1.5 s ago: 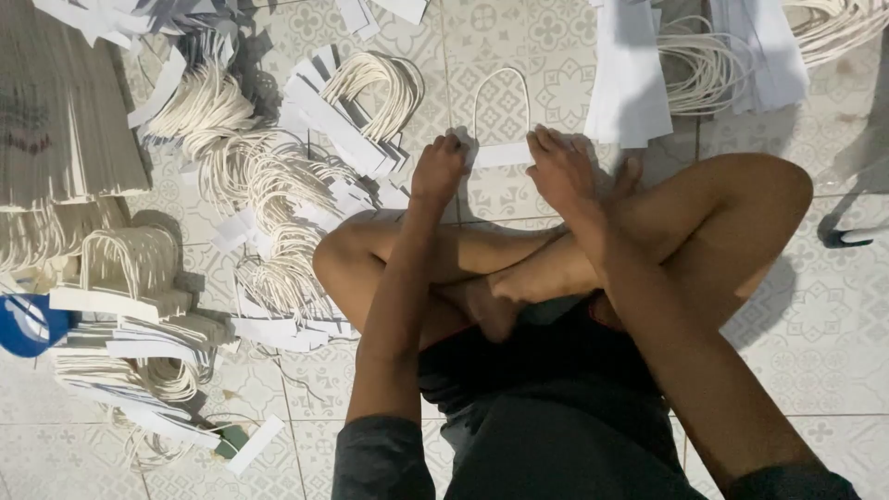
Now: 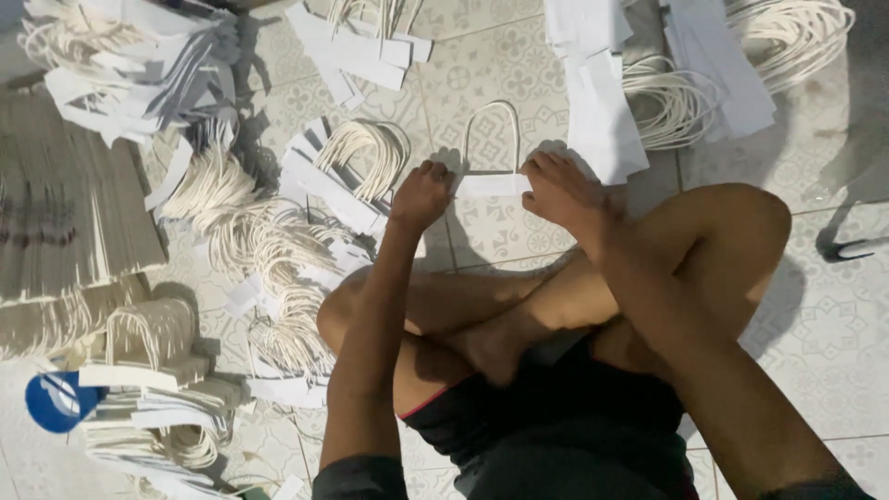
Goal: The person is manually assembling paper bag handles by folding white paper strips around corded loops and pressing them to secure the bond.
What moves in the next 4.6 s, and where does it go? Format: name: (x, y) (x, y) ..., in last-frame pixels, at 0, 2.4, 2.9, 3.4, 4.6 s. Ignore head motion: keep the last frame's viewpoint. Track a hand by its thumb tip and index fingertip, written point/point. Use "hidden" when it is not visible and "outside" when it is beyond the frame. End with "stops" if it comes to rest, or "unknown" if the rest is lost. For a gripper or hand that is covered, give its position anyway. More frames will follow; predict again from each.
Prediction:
white paper strip with cord loop handle: (358, 58) (395, 1) (410, 15) (398, 33) (497, 216)
right hand: (526, 192)/(526, 174) (432, 31)/outside (425, 34)/(424, 4) (429, 56)/(419, 20) (538, 223)/(533, 204)

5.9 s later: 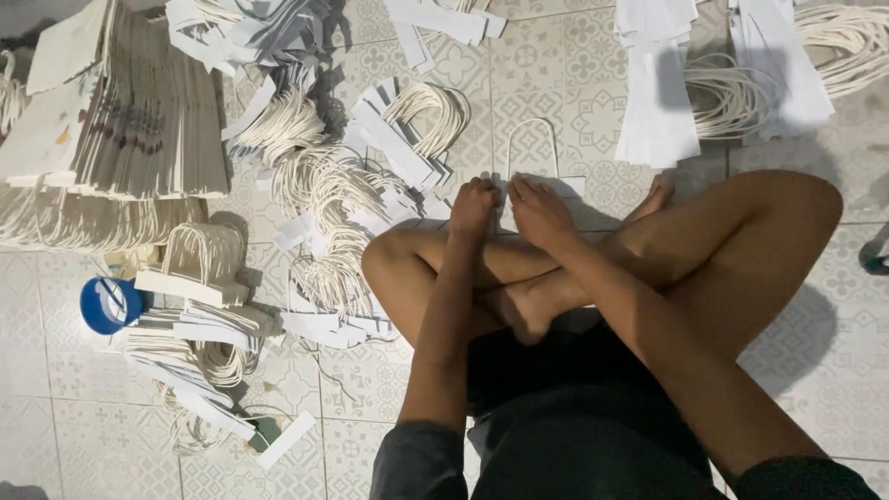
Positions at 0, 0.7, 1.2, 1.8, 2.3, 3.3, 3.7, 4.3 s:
right hand: (514, 207)/(513, 183) (501, 211)/(508, 191) (523, 210)/(521, 185) (559, 209)/(561, 186) (559, 210)/(562, 187) (510, 212)/(512, 190) (515, 218)/(516, 193) (532, 213)/(529, 187)

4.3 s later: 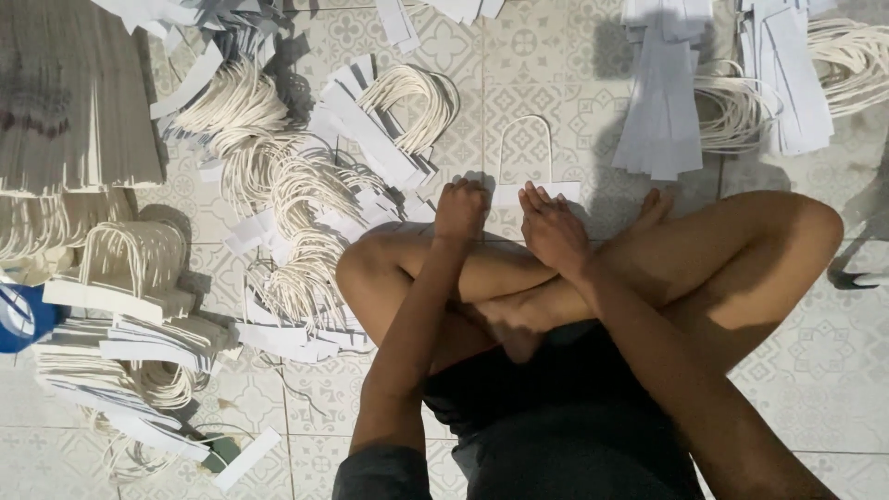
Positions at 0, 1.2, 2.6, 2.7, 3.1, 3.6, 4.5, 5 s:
white paper strip with cord loop handle: (529, 193) (520, 193) (547, 188) (546, 187) (548, 187) (524, 191) (526, 188) (534, 191)
left hand: (482, 201)/(481, 201) (480, 203)/(482, 202) (497, 192)/(500, 195) (497, 192)/(500, 194) (494, 190)/(497, 193) (478, 194)/(480, 200) (484, 200)/(483, 196) (505, 195)/(509, 183)
right hand: (525, 219)/(522, 191) (548, 214)/(552, 190) (507, 216)/(508, 187) (506, 216)/(507, 187) (522, 214)/(518, 185) (558, 209)/(556, 187) stops

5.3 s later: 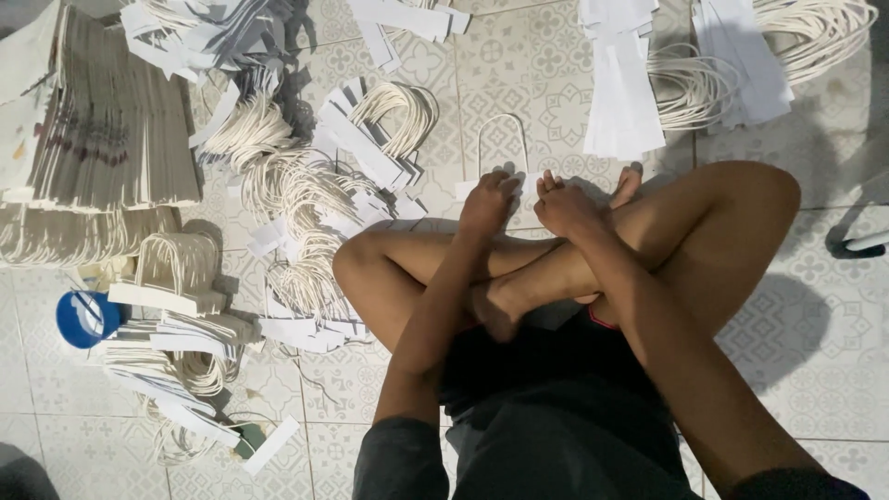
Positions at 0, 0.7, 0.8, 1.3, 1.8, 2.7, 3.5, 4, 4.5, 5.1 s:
left hand: (512, 198)/(519, 181) (526, 213)/(522, 182) (527, 214)/(523, 184) (524, 211)/(522, 184) (525, 210)/(521, 186) (523, 215)/(518, 189) (522, 223)/(518, 196) (518, 229)/(516, 201) (516, 230)/(516, 204) (517, 222)/(514, 197)
right hand: (538, 200)/(541, 182) (533, 188)/(533, 168) (528, 186)/(529, 166) (523, 179)/(524, 156) (519, 163)/(517, 139) (513, 145)/(512, 119) (520, 195)/(520, 170) (518, 207)/(519, 184) (507, 201)/(515, 185) (505, 164)/(510, 151)

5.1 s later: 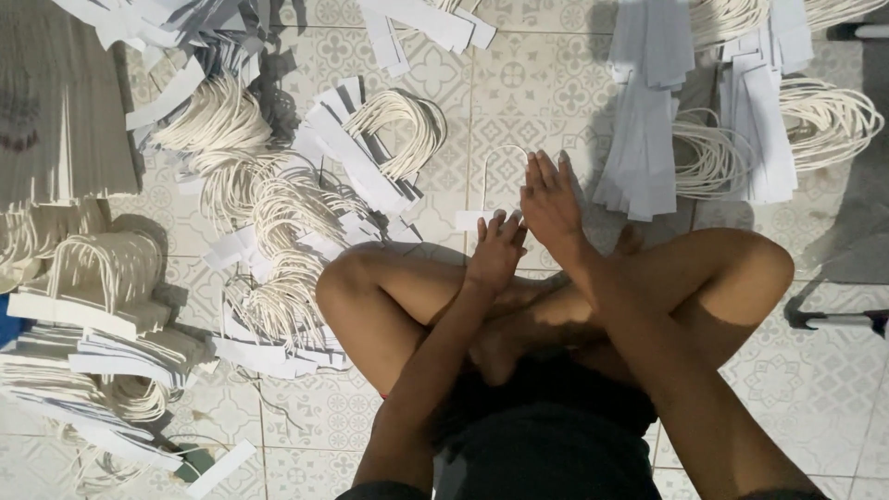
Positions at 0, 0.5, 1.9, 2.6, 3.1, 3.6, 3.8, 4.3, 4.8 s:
white paper strip with cord loop handle: (504, 219) (502, 219) (506, 227) (512, 228) (510, 226) (509, 226) (509, 227) (510, 235) (524, 219)
left hand: (524, 252)/(523, 225) (524, 250)/(525, 220) (521, 255)/(523, 226) (518, 252)/(524, 225) (464, 235)/(469, 213) (468, 235)/(468, 214) (467, 238)/(469, 218) (476, 246)/(472, 220) (479, 217)/(486, 189)
right hand: (521, 190)/(527, 176) (519, 171)/(523, 151) (540, 233)/(541, 218) (555, 236)/(553, 232) (554, 233)/(551, 231) (549, 234)/(548, 228) (546, 236)/(547, 225) (545, 239)/(549, 228) (564, 242)/(569, 226)

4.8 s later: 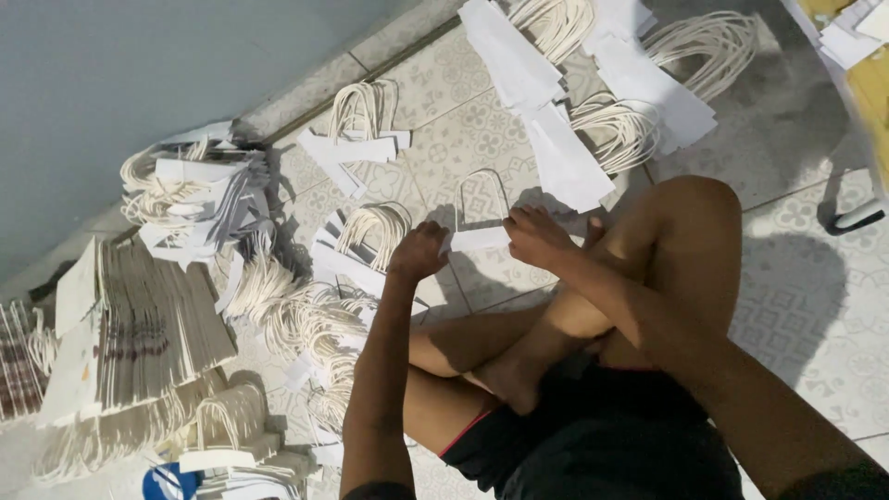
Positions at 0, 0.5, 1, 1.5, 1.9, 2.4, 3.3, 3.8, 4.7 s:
white paper strip with cord loop handle: (479, 239) (508, 92) (533, 26) (525, 28) hidden hidden hidden hidden hidden
white paper strip with cord loop handle: (358, 150) (358, 150) (358, 150) (358, 150) (358, 150) (388, 118) (387, 122) (458, 216) (497, 252)
left hand: (447, 254)/(445, 232) (452, 80)/(465, 62) outside outside (423, 33)/(432, 5) (322, 113)/(322, 98) (320, 124)/(323, 114) (401, 240)/(407, 230) (462, 291)/(458, 277)
right hand: (515, 242)/(514, 227) (540, 115)/(544, 91) (561, 59)/(566, 43) (555, 57)/(561, 33) (515, 74)/(517, 46) (416, 126)/(407, 97) (412, 125)/(393, 100) (488, 220)/(467, 203) (531, 256)/(520, 251)

